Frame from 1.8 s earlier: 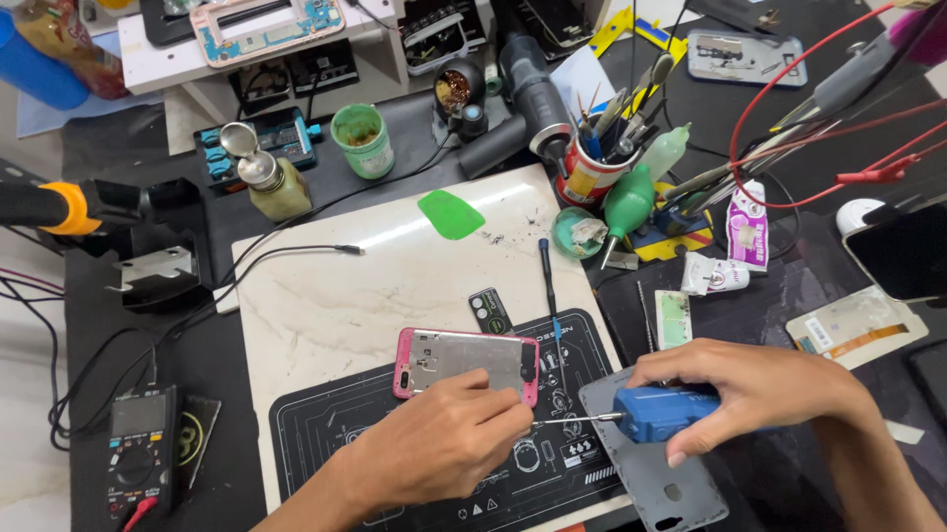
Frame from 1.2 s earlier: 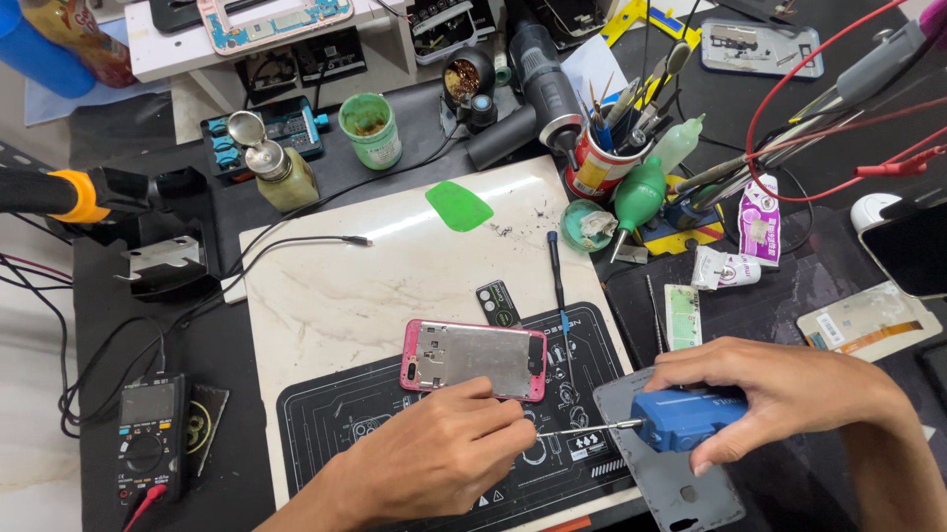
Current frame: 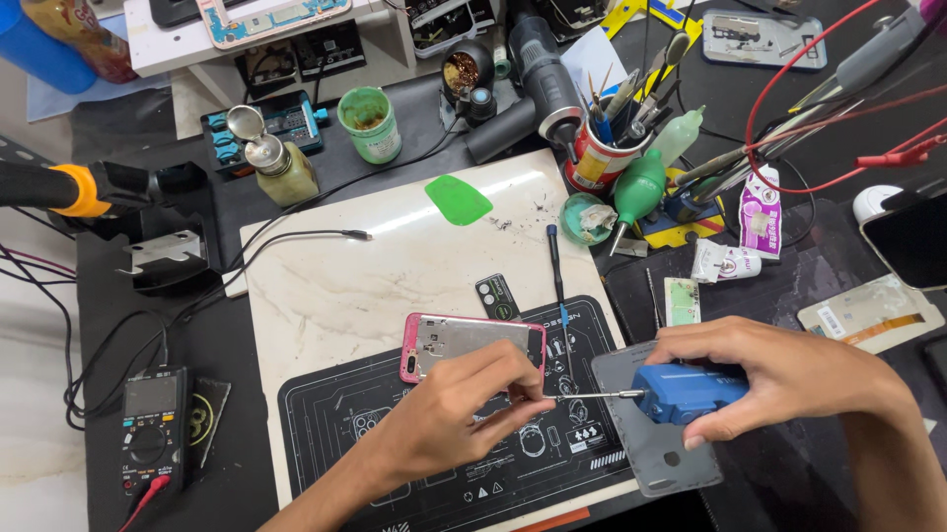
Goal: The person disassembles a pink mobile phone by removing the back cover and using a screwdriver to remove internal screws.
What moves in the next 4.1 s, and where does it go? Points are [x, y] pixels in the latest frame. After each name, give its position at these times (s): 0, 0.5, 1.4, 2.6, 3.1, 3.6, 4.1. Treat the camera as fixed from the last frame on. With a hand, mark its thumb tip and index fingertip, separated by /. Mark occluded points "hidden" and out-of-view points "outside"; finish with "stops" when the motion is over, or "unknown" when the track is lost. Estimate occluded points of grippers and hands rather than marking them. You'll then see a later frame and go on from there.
blue electric rotary tool with thin metal rod: [687, 393] [690, 401] [693, 427] [661, 320] [649, 335] [654, 341] [653, 344]
gray phone back cover: [654, 421] [661, 426] [667, 449] [618, 347] stops
left hand: [545, 410]/[535, 390] [547, 437]/[535, 423] [528, 487]/[513, 472] [526, 266]/[524, 236] [540, 308]/[536, 294] [530, 320]/[535, 304] [526, 321]/[538, 310]
right hand: [688, 445]/[654, 378] [701, 459]/[656, 390] [713, 481]/[659, 399] [632, 350]/[626, 305] [617, 375]/[620, 316] [618, 384]/[623, 312] [627, 388]/[630, 321]

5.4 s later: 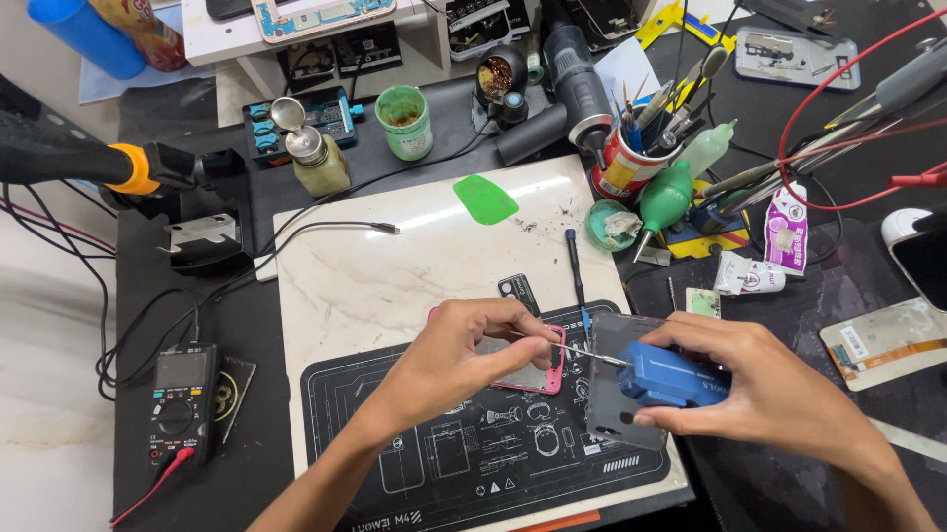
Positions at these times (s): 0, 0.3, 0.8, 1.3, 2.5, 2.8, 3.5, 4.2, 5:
blue electric rotary tool with thin metal rod: [672, 378] [668, 380] [687, 375] [675, 369] [680, 360] [679, 362] [694, 370] [694, 370] [685, 354]
gray phone back cover: [624, 381] [622, 384] [645, 391] [638, 388] [643, 375] stops
left hand: [541, 346]/[548, 349] [550, 359]/[537, 360] [503, 336]/[502, 338] [523, 319]/[507, 315] [539, 334]/[551, 324] [558, 336]/[556, 326] [543, 337]/[542, 346] [578, 353]/[576, 335] [555, 335]/[561, 322]
right hand: [640, 425]/[647, 361] [647, 429]/[641, 362] [672, 425]/[660, 369] [650, 410]/[658, 359] [656, 404]/[666, 360] [647, 403]/[656, 360] [676, 419]/[674, 357] [674, 418]/[671, 360] [665, 397]/[649, 342]

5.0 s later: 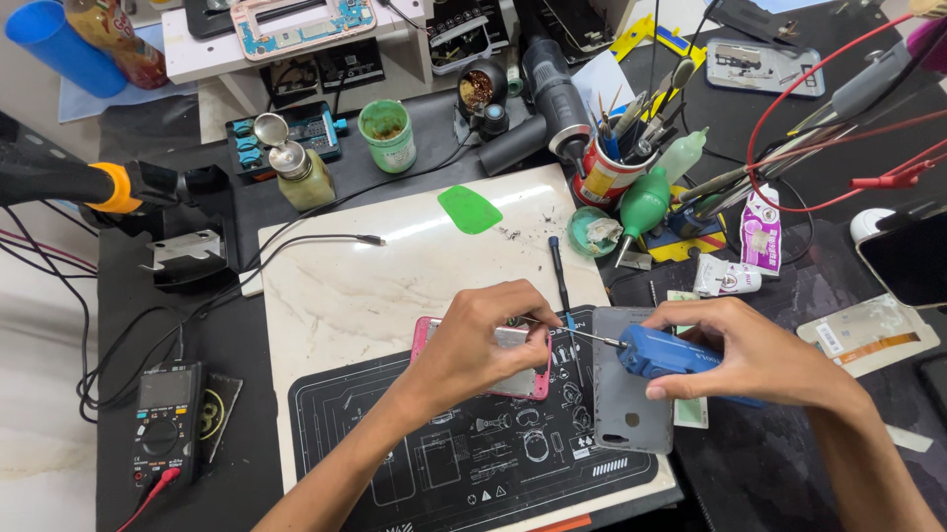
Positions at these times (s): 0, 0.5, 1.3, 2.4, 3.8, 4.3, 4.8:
blue electric rotary tool with thin metal rod: [669, 355] [667, 350] [687, 346] [628, 343] [502, 358] [519, 308] [544, 221]
gray phone back cover: [633, 380] [630, 377] [649, 376] [465, 298] [420, 287] [411, 284] [388, 278]
left hand: [542, 339]/[548, 326] [535, 334]/[545, 284] [515, 297]/[517, 298] [463, 277]/[492, 261] [421, 273]/[424, 245] [417, 260]/[420, 245] [371, 247]/[413, 233]
right hand: [650, 398]/[634, 344] [644, 388]/[640, 339] [665, 380]/[654, 325] [610, 344]/[594, 317] [489, 365]/[484, 323] [484, 339]/[497, 301] [523, 242]/[551, 213]

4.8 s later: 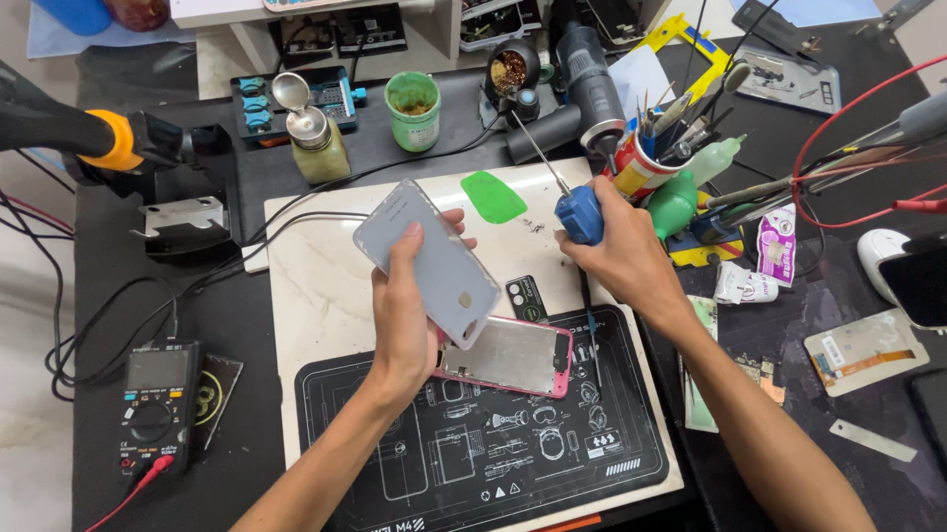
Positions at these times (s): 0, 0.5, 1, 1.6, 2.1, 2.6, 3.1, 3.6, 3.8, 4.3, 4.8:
blue electric rotary tool with thin metal rod: [582, 216] [598, 248] [602, 349] [599, 344] [595, 347] [596, 348] [604, 344] [606, 345] [607, 348] [601, 362] [582, 386]
gray phone back cover: [426, 263] [443, 246] [453, 243] [456, 244] [458, 246] [461, 246] [450, 241] [445, 240] [444, 240] [438, 291] [429, 332]
left hand: [413, 230]/[452, 218] [423, 226]/[442, 189] [451, 256]/[443, 179] [452, 256]/[446, 183] [454, 256]/[446, 184] [455, 259]/[454, 189] [446, 251]/[438, 179] [441, 248]/[432, 178] [440, 249]/[431, 180] [429, 292]/[422, 236] [416, 340]/[406, 277]
right hand: [558, 235]/[588, 207] [558, 268]/[583, 244] [581, 378]/[578, 319] [579, 375]/[580, 309] [574, 374]/[576, 313] [577, 373]/[577, 313] [586, 370]/[587, 313] [588, 371]/[588, 313] [587, 373]/[588, 315] [586, 389]/[583, 329] [567, 416]/[553, 345]

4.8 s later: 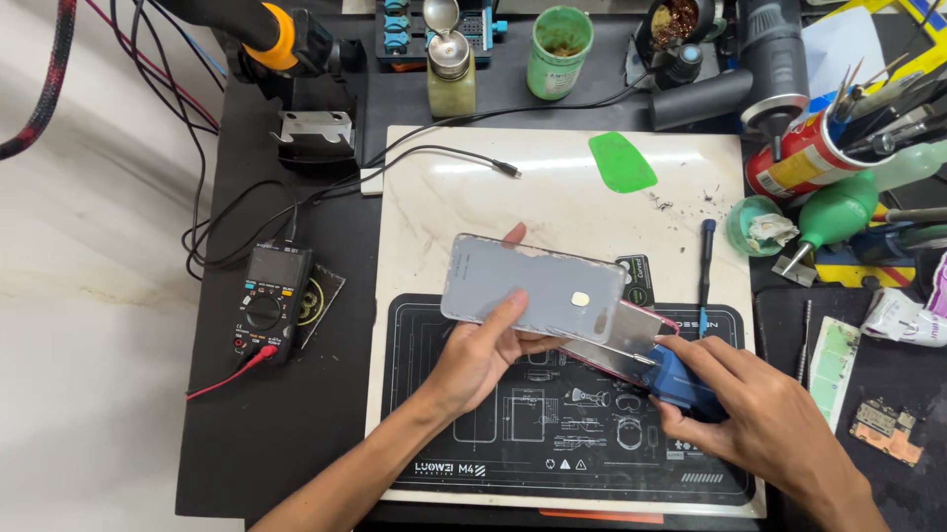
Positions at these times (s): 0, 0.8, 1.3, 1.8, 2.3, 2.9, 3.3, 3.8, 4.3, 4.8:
blue electric rotary tool with thin metal rod: [684, 381] [684, 378] [670, 376] [670, 376] [664, 376] [652, 378] [645, 384] [651, 377] stops
left hand: [521, 293]/[517, 228] [518, 293]/[507, 229] [523, 298]/[513, 231] [525, 298]/[515, 232] [524, 299]/[516, 233] [508, 289]/[521, 232] [498, 284]/[515, 230] stops
right hand: [658, 408]/[660, 332] [659, 407]/[664, 332] [651, 403]/[653, 335] [650, 400]/[653, 333] [645, 405]/[644, 329] [632, 405]/[634, 337] [624, 411]/[623, 338] [631, 401]/[636, 335] stops

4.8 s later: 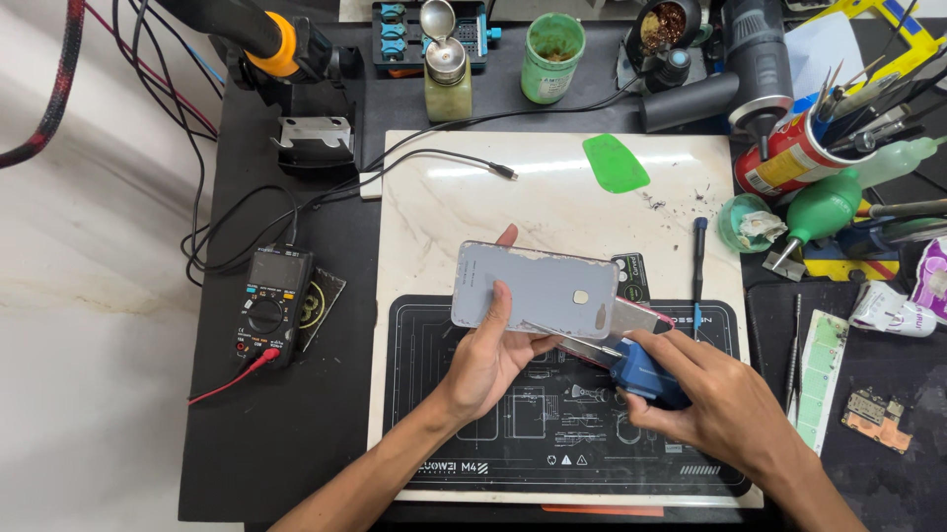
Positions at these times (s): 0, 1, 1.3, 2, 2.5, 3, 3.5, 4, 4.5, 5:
blue electric rotary tool with thin metal rod: [650, 375] [644, 381] [657, 375] [654, 380] [650, 379] [644, 385] [670, 373] [809, 348] [755, 356] [708, 362]
gray phone back cover: [534, 290] [536, 292] [536, 293] [541, 294] [542, 293] [544, 294] [531, 316] [570, 271] [552, 261] [549, 263]
left hand: [497, 284]/[511, 232] [499, 285]/[513, 233] [499, 286]/[513, 232] [500, 285]/[521, 233] [503, 284]/[524, 232] [506, 284]/[526, 232] [498, 283]/[535, 249] [531, 269]/[536, 230] [561, 291]/[560, 232] [552, 296]/[553, 240]
right hand: [630, 401]/[631, 331] [622, 410]/[619, 340] [638, 401]/[636, 330] [632, 406]/[630, 336] [629, 405]/[629, 338] [619, 412]/[620, 341] [644, 399]/[649, 335] [770, 371]/[791, 297] [718, 382]/[729, 308] [677, 388]/[689, 312]

